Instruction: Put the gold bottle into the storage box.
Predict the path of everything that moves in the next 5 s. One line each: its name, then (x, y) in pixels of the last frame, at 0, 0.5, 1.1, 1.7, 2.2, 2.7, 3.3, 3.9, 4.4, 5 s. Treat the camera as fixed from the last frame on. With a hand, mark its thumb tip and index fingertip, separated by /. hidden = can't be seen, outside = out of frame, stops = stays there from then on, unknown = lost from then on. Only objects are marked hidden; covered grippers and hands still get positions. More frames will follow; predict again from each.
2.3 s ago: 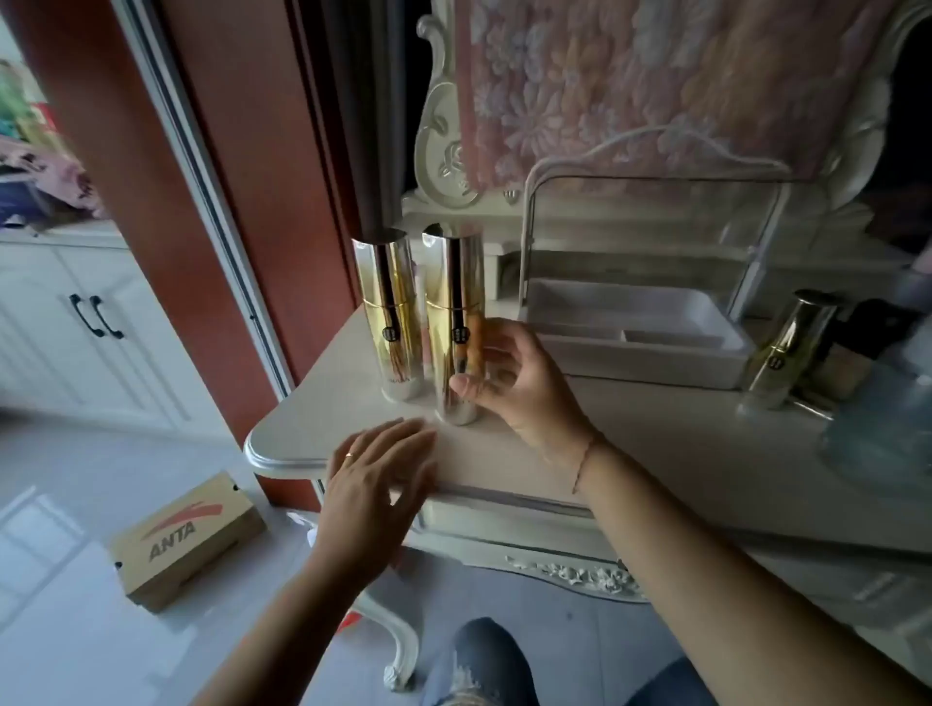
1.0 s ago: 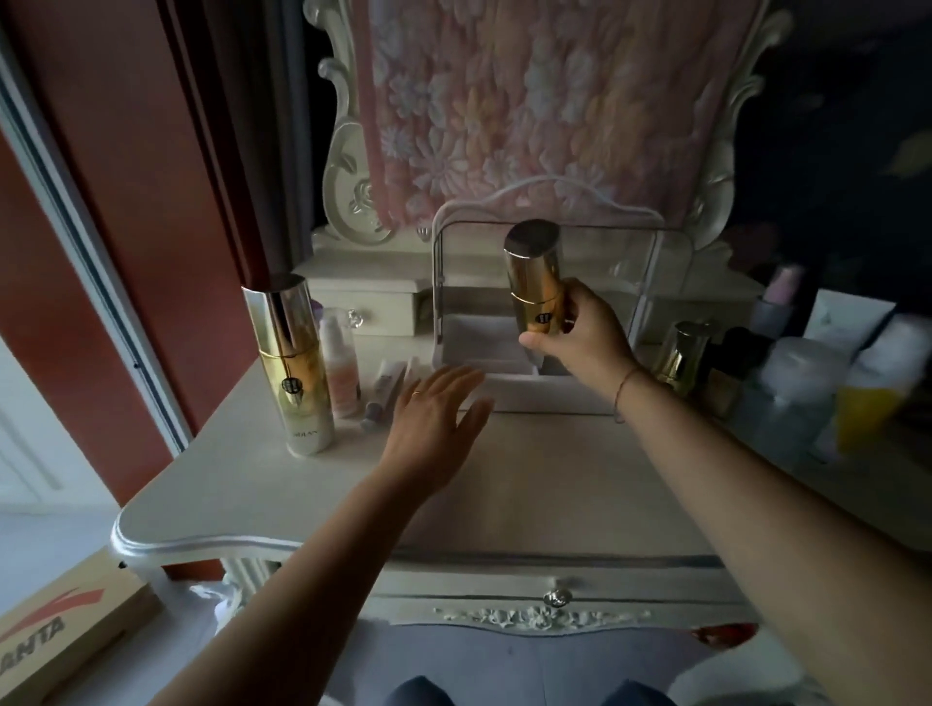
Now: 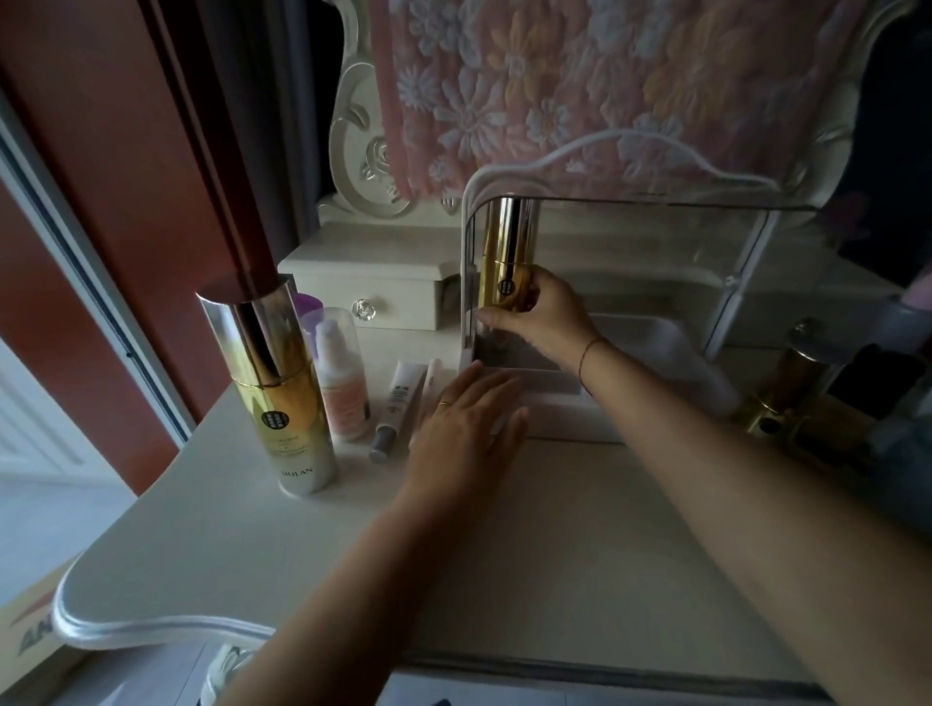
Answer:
medium gold bottle: (271, 387) (271, 387) (271, 387) (339, 350) (406, 320) (546, 317) (571, 273) (546, 290) (540, 290) (553, 278)
left hand: (523, 405)/(521, 368) (530, 409)/(525, 377) (468, 505)/(471, 451) (313, 613)/(338, 539) (318, 616)/(334, 520) (485, 486)/(475, 429) (534, 429)/(529, 380) (523, 427)/(517, 383) (519, 427)/(513, 382) (471, 402)/(465, 360)
right hand: (476, 310)/(496, 284) (500, 325)/(533, 293) (449, 387)/(483, 330) (253, 444)/(299, 395) (339, 437)/(368, 383) (525, 378)/(554, 332) (548, 313)/(571, 290) (530, 345)/(540, 323) (526, 341)/(532, 322) (586, 342)/(601, 324)

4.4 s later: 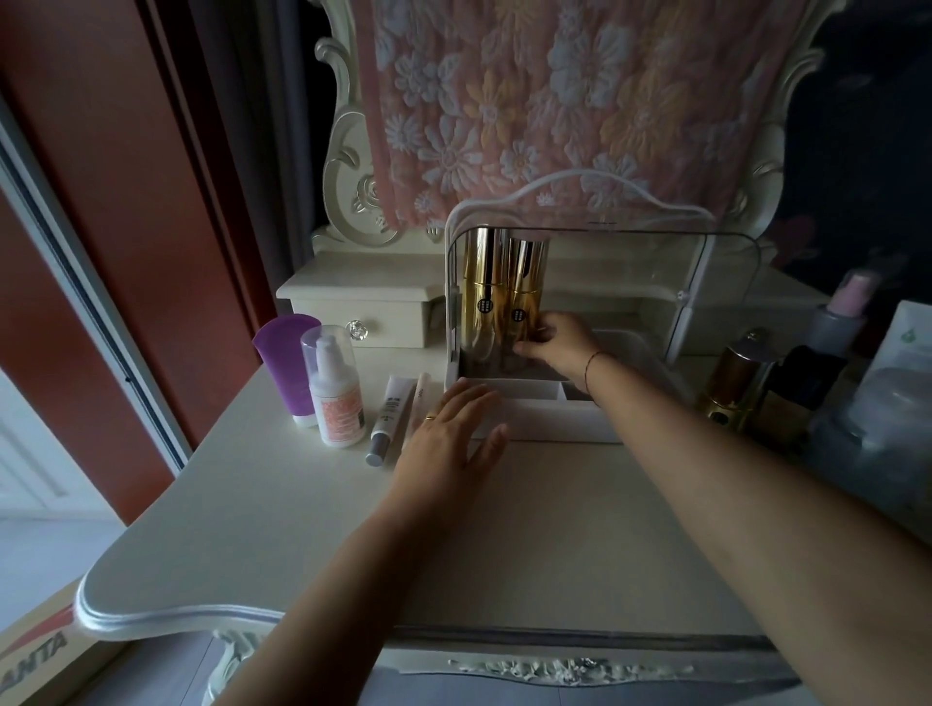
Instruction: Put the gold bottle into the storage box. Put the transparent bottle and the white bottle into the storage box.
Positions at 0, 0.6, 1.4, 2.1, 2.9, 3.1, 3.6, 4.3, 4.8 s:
small gold bottle: (735, 386) (735, 386) (713, 382) (647, 379) (540, 322) (518, 330) (518, 342) stops
transparent bottle: (874, 440) (874, 440) (874, 440) (874, 440) (874, 440) (874, 440) (874, 440) (874, 440) (844, 467)
left hand: (504, 422)/(498, 383) (460, 401)/(454, 364) (531, 442)/(522, 394) (544, 446)/(526, 392) (532, 422)/(518, 375) (515, 428)/(501, 381) (503, 428)/(490, 385) (463, 430)/(446, 383) (528, 448)/(510, 395)
right hand: (510, 348)/(516, 330) (563, 344)/(576, 328) (677, 422)/(740, 385) (627, 417)/(643, 401) (520, 353)/(537, 332) (500, 363)/(520, 343) (508, 356)/(540, 326) (725, 467)/(772, 464) (790, 487)/(876, 456)

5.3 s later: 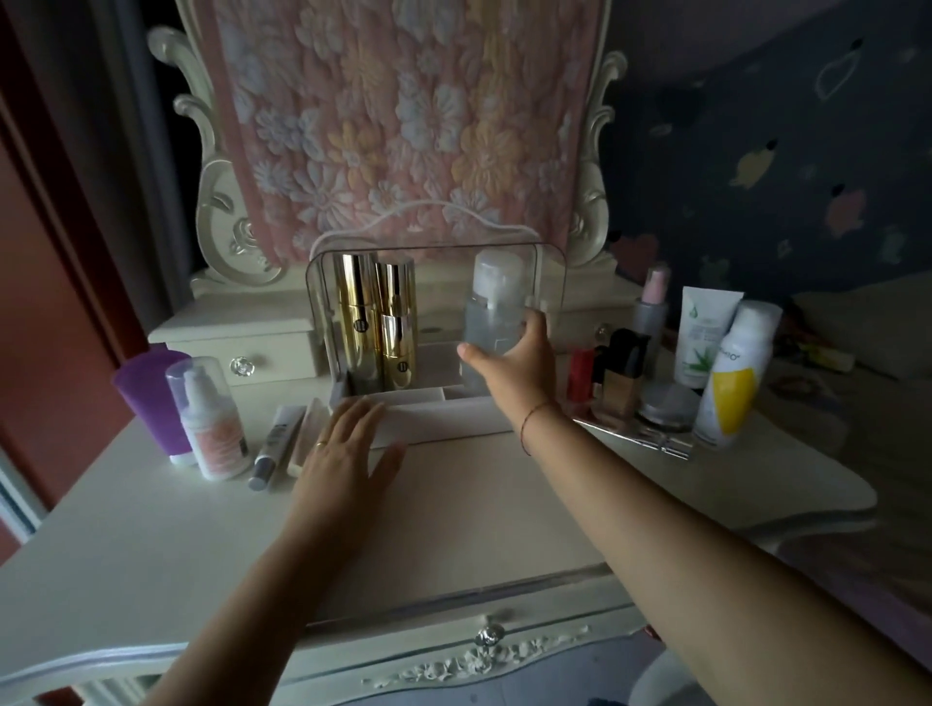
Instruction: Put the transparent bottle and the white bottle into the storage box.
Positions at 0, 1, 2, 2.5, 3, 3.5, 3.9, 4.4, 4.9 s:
transparent bottle: (494, 320) (453, 304) (477, 304) (464, 300) (463, 306) (485, 291) stops
white and yellow spray bottle: (735, 374) (735, 374) (735, 374) (735, 374) (735, 374) (735, 374) (667, 331) (695, 325) (464, 308)
left hand: (401, 441)/(384, 396) (363, 399)/(350, 355) (379, 398)/(365, 355) (362, 397)/(347, 354) (362, 402)/(347, 358) (298, 399)/(287, 354) (346, 412)/(335, 370) (402, 404)/(390, 361) (421, 424)/(404, 379)
right hand: (462, 339)/(508, 308) (440, 324)/(467, 286) (457, 265)/(471, 248) (452, 243)/(460, 242) (433, 264)/(451, 232) (553, 336)/(579, 327) (632, 340)/(682, 327) (650, 349)/(702, 316) (449, 334)/(461, 298)

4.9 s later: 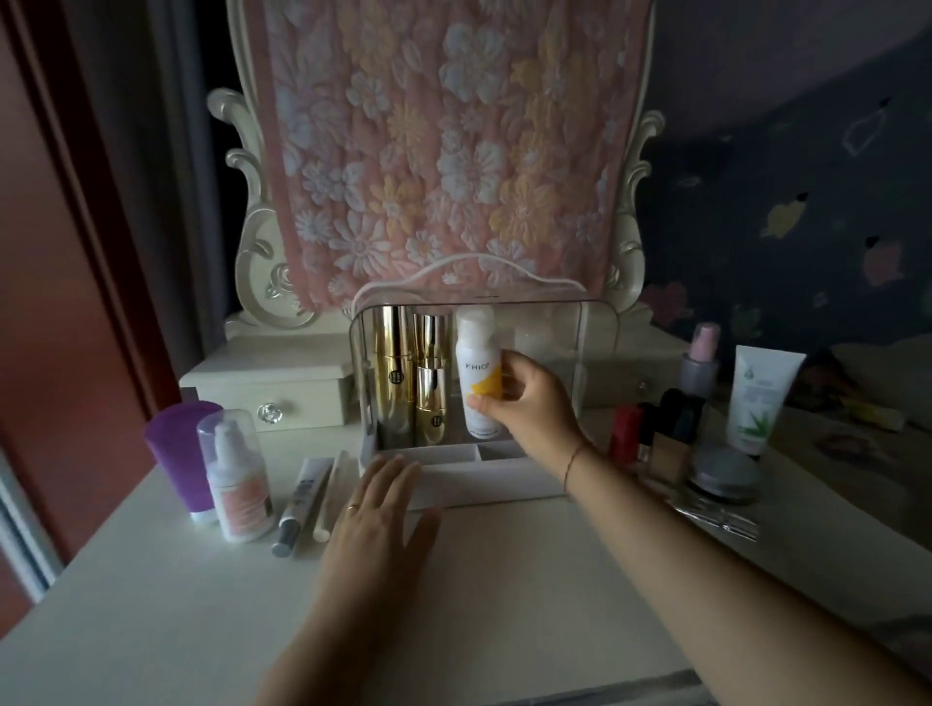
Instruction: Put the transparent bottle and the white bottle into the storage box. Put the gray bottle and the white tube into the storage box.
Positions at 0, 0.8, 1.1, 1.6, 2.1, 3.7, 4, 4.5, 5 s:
white and yellow spray bottle: (481, 373) (420, 355) (418, 357) (423, 355) (409, 356) stops
gray bottle with pink cap: hidden hidden hidden hidden hidden (656, 312) (651, 269) (573, 287) (495, 342)
left hand: (437, 505)/(419, 452) (382, 469)/(363, 419) (380, 472)/(363, 422) (381, 470)/(363, 419) (327, 472)/(312, 421) (411, 452)/(371, 447) (411, 463)/(373, 439) (410, 474)/(379, 417) (468, 466)/(452, 402)
right hand: (467, 402)/(479, 364) (414, 389)/(420, 387) (417, 387)/(421, 391) (419, 384)/(425, 388) (451, 417)/(450, 404) (654, 295)/(647, 281) (658, 242)/(650, 224) (572, 250)/(565, 214) (494, 327)/(491, 301)

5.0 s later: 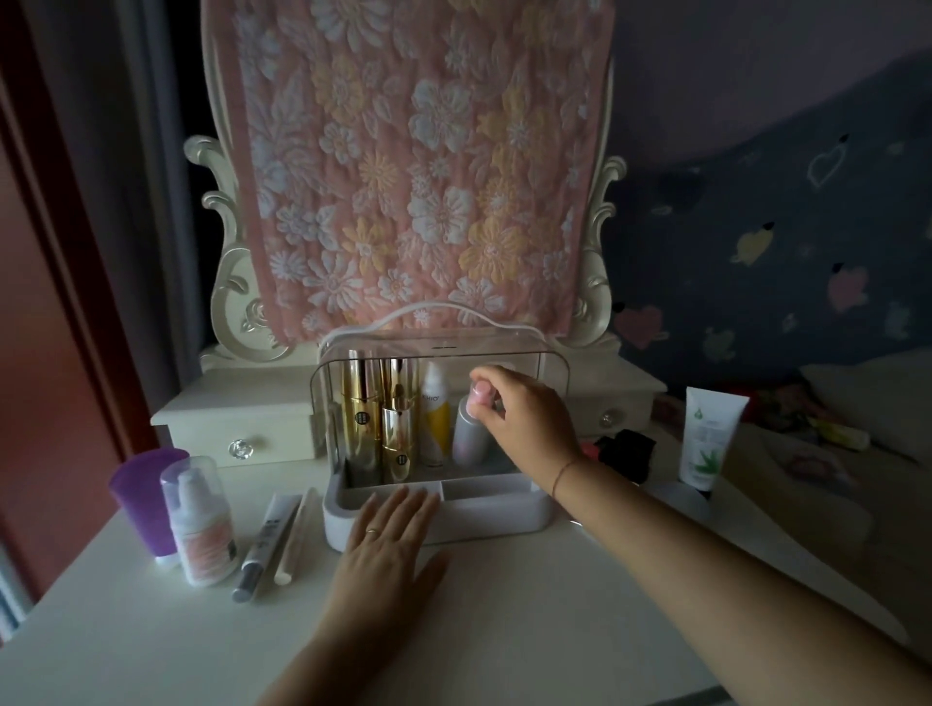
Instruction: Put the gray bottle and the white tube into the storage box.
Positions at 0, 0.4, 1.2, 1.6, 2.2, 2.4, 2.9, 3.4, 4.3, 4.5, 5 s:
gray bottle with pink cap: (472, 424) (435, 427) (429, 430) (418, 421) (395, 424) (375, 424) stops
white tube with green leaf print: (709, 438) (709, 438) (709, 438) (709, 438) (709, 438) (709, 438) (709, 438) (655, 421) (494, 462) (489, 433) (438, 417)
left hand: (450, 542)/(435, 476) (428, 547)/(415, 481) (424, 555)/(411, 489) (419, 540)/(407, 476) (415, 540)/(405, 478) (395, 547)/(385, 484) (374, 530)/(369, 468) (408, 549)/(390, 492) (446, 569)/(430, 507) (466, 573)/(451, 508) (417, 534)/(407, 474)
right hand: (475, 400)/(472, 373) (440, 382)/(442, 387) (428, 455)/(450, 448) (415, 453)/(436, 440) (403, 456)/(413, 448) (389, 459)/(400, 446) (558, 446)/(568, 444) (633, 443)/(653, 424) (472, 482)/(497, 461) (470, 443)/(500, 437) (432, 434)/(455, 423)

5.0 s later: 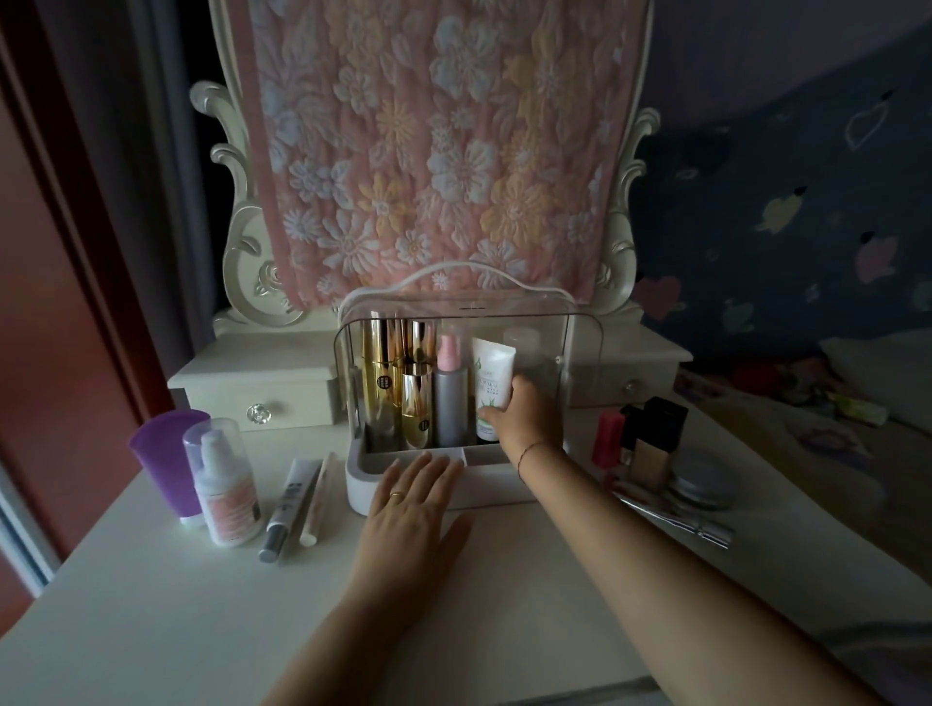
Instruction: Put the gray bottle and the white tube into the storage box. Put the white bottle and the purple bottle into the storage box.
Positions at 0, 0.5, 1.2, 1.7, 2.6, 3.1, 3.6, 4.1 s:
white tube with green leaf print: (491, 389) (478, 400) (430, 418) stops
white pump bottle with pink label: (224, 483) (224, 483) (224, 483) (224, 483) (231, 483) (329, 430) (377, 445) (364, 462)
left hand: (473, 506)/(461, 445) (469, 523)/(455, 461) (469, 510)/(457, 450) (539, 516)/(529, 459) (309, 565)/(308, 585) (271, 587)/(269, 601) (291, 586)/(290, 604) (310, 582)/(309, 595)
right hand: (480, 406)/(501, 396) (489, 434)/(498, 431) (485, 432)/(494, 440) (550, 475)/(559, 478) (208, 484)/(253, 447) (319, 427)/(349, 384) (356, 453)/(386, 428) (332, 446)/(358, 418)

